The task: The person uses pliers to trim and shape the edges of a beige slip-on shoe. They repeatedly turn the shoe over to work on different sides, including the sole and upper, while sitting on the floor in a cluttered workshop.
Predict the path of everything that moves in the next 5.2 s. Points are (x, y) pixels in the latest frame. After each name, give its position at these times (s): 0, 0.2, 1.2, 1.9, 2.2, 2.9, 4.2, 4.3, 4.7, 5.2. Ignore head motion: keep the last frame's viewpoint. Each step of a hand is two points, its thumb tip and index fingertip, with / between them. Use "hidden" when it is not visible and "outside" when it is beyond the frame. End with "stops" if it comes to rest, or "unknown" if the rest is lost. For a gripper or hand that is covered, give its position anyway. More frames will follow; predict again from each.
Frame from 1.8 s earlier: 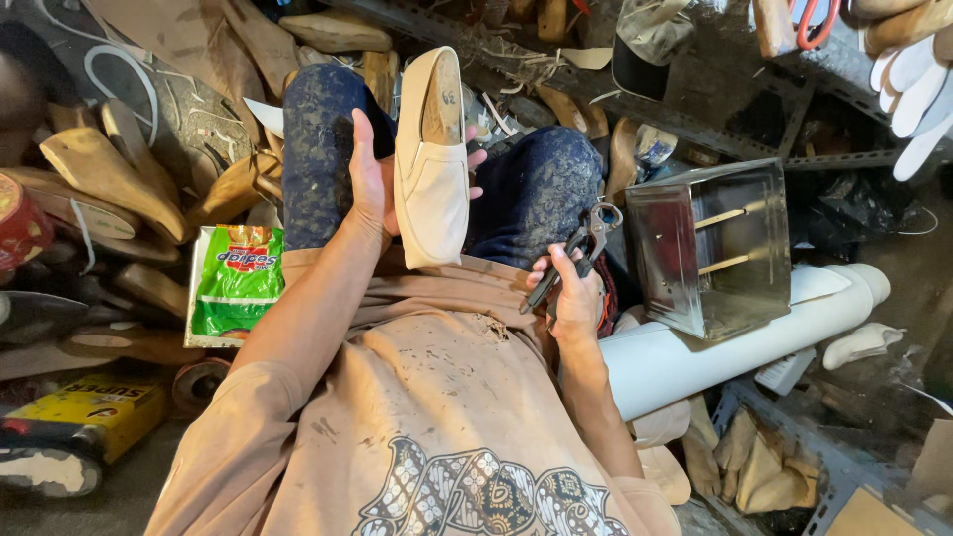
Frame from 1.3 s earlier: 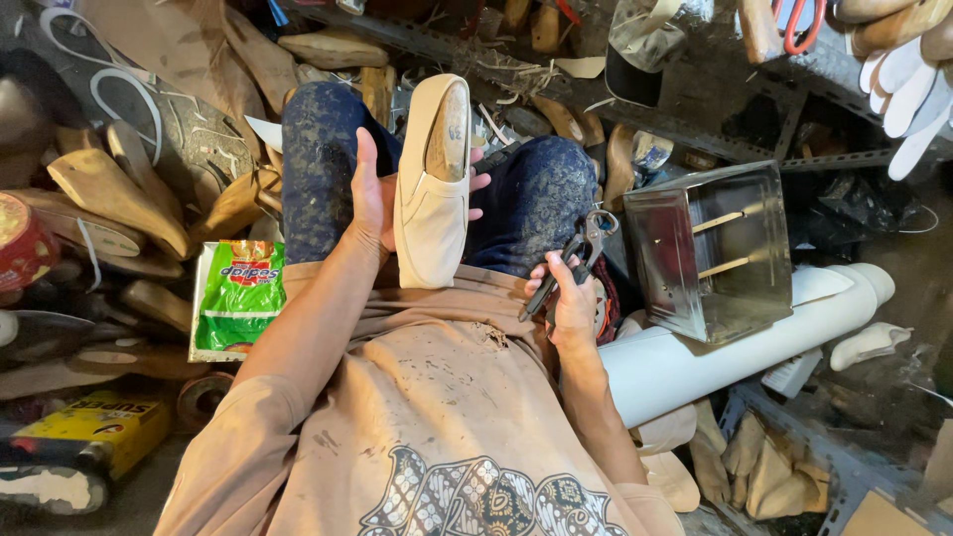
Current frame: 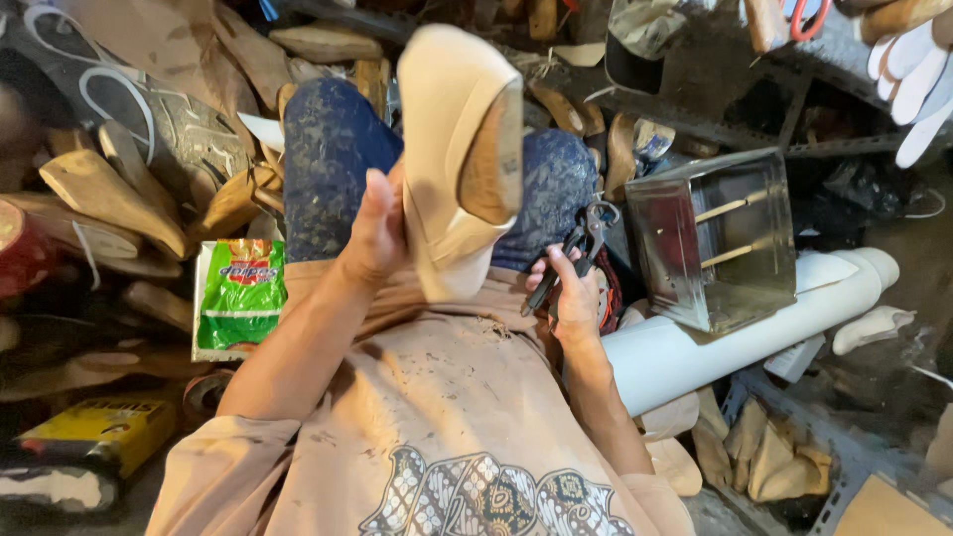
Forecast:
beige slip-on shoe on a wooden last: (454, 161) (427, 196) (449, 215) (480, 210) (480, 215) (471, 153) (501, 200) (495, 192) stops
dark metal pliers: (575, 250) (573, 249) (574, 258) (572, 136) (591, 131) (525, 255) (515, 314) (504, 305) (507, 296) (500, 315)
left hand: (371, 173)/(442, 127) (350, 155)/(447, 132) (435, 229)/(402, 149) (501, 145)/(508, 108) (514, 148)/(506, 134) (460, 180)/(438, 105) (476, 264)/(477, 197) (464, 251)/(449, 156) (464, 245)/(480, 191) (451, 242)/(473, 187)
right hand: (553, 250)/(549, 249) (553, 247)/(550, 247) (547, 258)/(546, 255) (531, 171)/(546, 153) (530, 171)/(544, 164) (510, 292)/(490, 286) (525, 354)/(515, 363) (510, 339)/(506, 339) (513, 325)/(479, 316) (514, 355)/(470, 335)

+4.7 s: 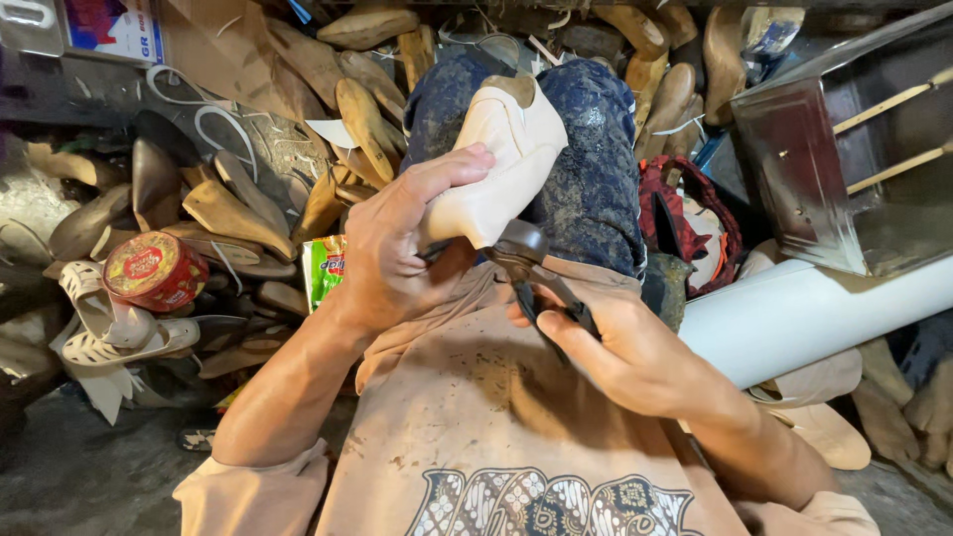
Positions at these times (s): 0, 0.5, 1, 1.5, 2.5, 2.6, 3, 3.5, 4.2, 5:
beige slip-on shoe on a wooden last: (499, 164) (498, 162) (490, 163) (482, 151) (461, 143) (468, 144) (456, 147) (456, 138) (469, 138) (482, 146)
dark metal pliers: (536, 280) (528, 303) (533, 278) (520, 263) (485, 243) (492, 246) (489, 251) (494, 249) (507, 273) (521, 239)
left hand: (476, 232)/(475, 172) (464, 230)/(467, 169) (474, 236)/(463, 182) (440, 227)/(432, 164) (404, 213)/(401, 155) (411, 217)/(409, 153) (415, 218)/(412, 166) (403, 177)/(401, 131) (411, 173)/(408, 123) (432, 205)/(433, 159)
right hand: (544, 313)/(509, 305) (543, 349)/(499, 327) (548, 321)/(543, 325) (535, 301)/(541, 323) (498, 262)/(493, 242) (500, 273)/(501, 271) (506, 274)/(507, 256) (501, 269)/(505, 258) (523, 296)/(523, 279) (544, 270)/(557, 279)

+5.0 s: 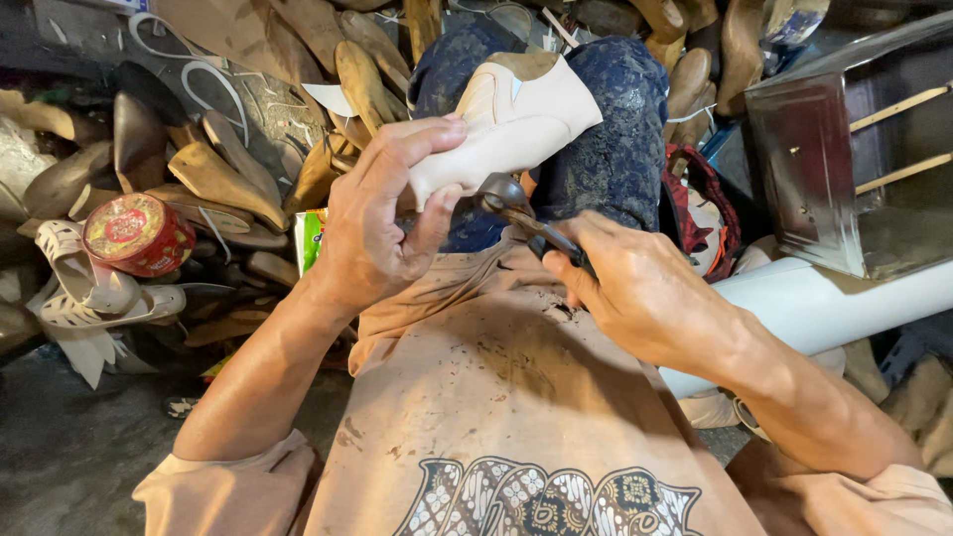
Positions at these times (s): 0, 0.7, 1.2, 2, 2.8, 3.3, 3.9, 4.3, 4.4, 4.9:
beige slip-on shoe on a wooden last: (506, 125) (486, 114) (497, 122) (516, 113) (513, 130) (517, 123) (507, 136) (536, 185) (531, 187) (518, 169)
dark metal pliers: (533, 226) (519, 212) (505, 259) (518, 200) (504, 225) (509, 240) (604, 299) (613, 285) stops
wooden-handled cobbler's hammer: hidden hidden hidden hidden hidden hidden hidden outside outside (623, 189)
left hand: (448, 187)/(451, 136) (432, 166)/(415, 97) (453, 168)/(447, 117) (450, 147)/(441, 97) (465, 165)/(450, 118) (464, 181)/(454, 129) (474, 168)/(449, 129) (503, 174)/(489, 141) (500, 175)/(487, 142) (488, 171)/(487, 126)
right hand: (556, 260)/(568, 270) (544, 220)/(529, 195) (502, 286)/(502, 240) (543, 212)/(538, 191) (522, 255)/(509, 212) (515, 255)/(518, 265) (633, 305)/(626, 253) outside outside (610, 189)/(604, 182)

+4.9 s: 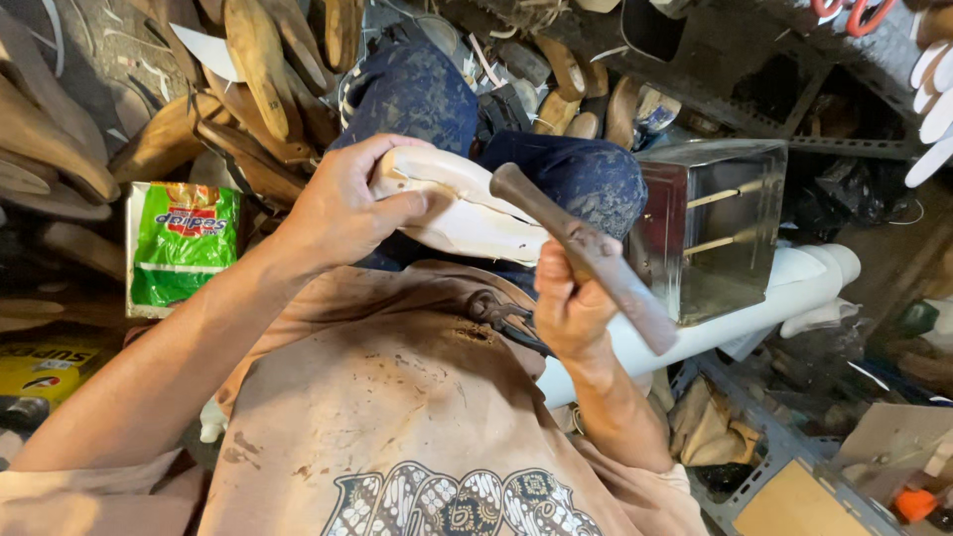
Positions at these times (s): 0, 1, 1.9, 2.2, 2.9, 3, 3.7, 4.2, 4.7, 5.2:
beige slip-on shoe on a wooden last: (459, 205) (439, 210) (443, 204) (465, 236) (441, 180) (440, 177) (443, 194) (435, 212) (447, 190) (457, 182)
dark metal pliers: (514, 323) (514, 323) (514, 323) (506, 313) (559, 303) (557, 303) (570, 283) (559, 304) (568, 282) (567, 260)
wooden-handled cobbler's hammer: (578, 261) (498, 234) outside outside outside hidden hidden hidden hidden hidden
left hand: (429, 201)/(433, 154) (412, 195)/(413, 144) (413, 247)/(495, 159) (421, 272)/(522, 194) (513, 207)/(512, 141) (535, 183)/(527, 144) (504, 231)/(529, 175) (505, 244)/(532, 207) (501, 252)/(544, 189) (509, 231)/(550, 169)
right hand: (550, 248)/(544, 239) (493, 222)/(498, 233) (742, 82)/(770, 39) (523, 311)/(540, 304) (540, 312)/(528, 302) (544, 308)/(531, 295) (559, 308)/(545, 305) (557, 333)/(556, 291) (565, 320)/(562, 328) (569, 292)/(566, 268)

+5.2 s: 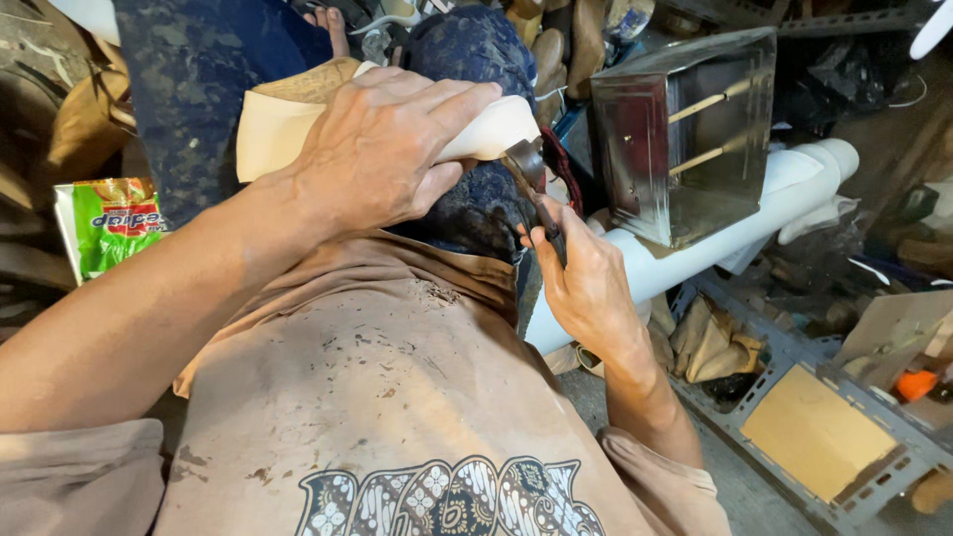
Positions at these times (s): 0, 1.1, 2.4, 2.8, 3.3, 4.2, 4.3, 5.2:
beige slip-on shoe on a wooden last: (387, 124) (405, 91) (407, 151) (386, 156) (423, 131) (383, 174) (387, 176) (362, 134)
dark metal pliers: (533, 197) (510, 137) (520, 224) (528, 180) (591, 254) (528, 225) stops
left hand: (460, 173)/(493, 91) (455, 125)/(494, 62) (493, 102)/(445, 96) (452, 112)/(432, 102) (415, 181)/(445, 89) (354, 226)/(415, 130) (357, 225)/(419, 132) (313, 133)/(395, 99)
right hand: (539, 233)/(534, 206) (513, 198)/(506, 198) (519, 234)/(520, 192) (513, 201)/(542, 158) (587, 247)/(568, 183) (516, 190)/(513, 175) stops

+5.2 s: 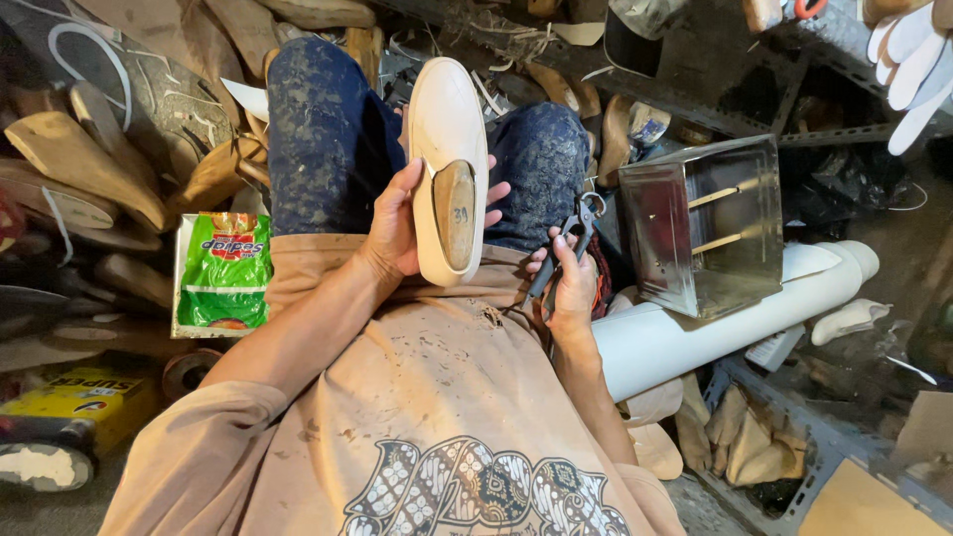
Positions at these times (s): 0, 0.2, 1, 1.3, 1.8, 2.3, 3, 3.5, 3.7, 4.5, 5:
beige slip-on shoe on a wooden last: (448, 170) (443, 170) (454, 177) (456, 179) (464, 191) (474, 189) (434, 156) (434, 162) (435, 164) (414, 146) (406, 142)
dark metal pliers: (567, 246) (568, 244) (569, 247) (571, 244) (570, 244) (561, 247) (564, 248) (563, 252) (563, 250) (566, 250) (517, 330)
left hand: (417, 163)/(473, 149) (414, 157)/(469, 148) (391, 154)/(482, 156) (391, 155)/(484, 158) (397, 162)/(491, 166) (421, 174)/(505, 174) (367, 115)/(459, 104) (361, 116)/(462, 111) (361, 118)/(465, 109) (332, 105)/(441, 89) (329, 103)/(432, 89)
right hand: (558, 239)/(554, 231) (559, 238)/(555, 231) (561, 239)/(556, 232) (561, 238)/(556, 232) (561, 237)/(556, 231) (556, 237)/(553, 230) (555, 236)/(552, 227) (556, 237)/(553, 228) (557, 237)/(553, 229) (556, 240)/(552, 232) (545, 314)/(542, 295)

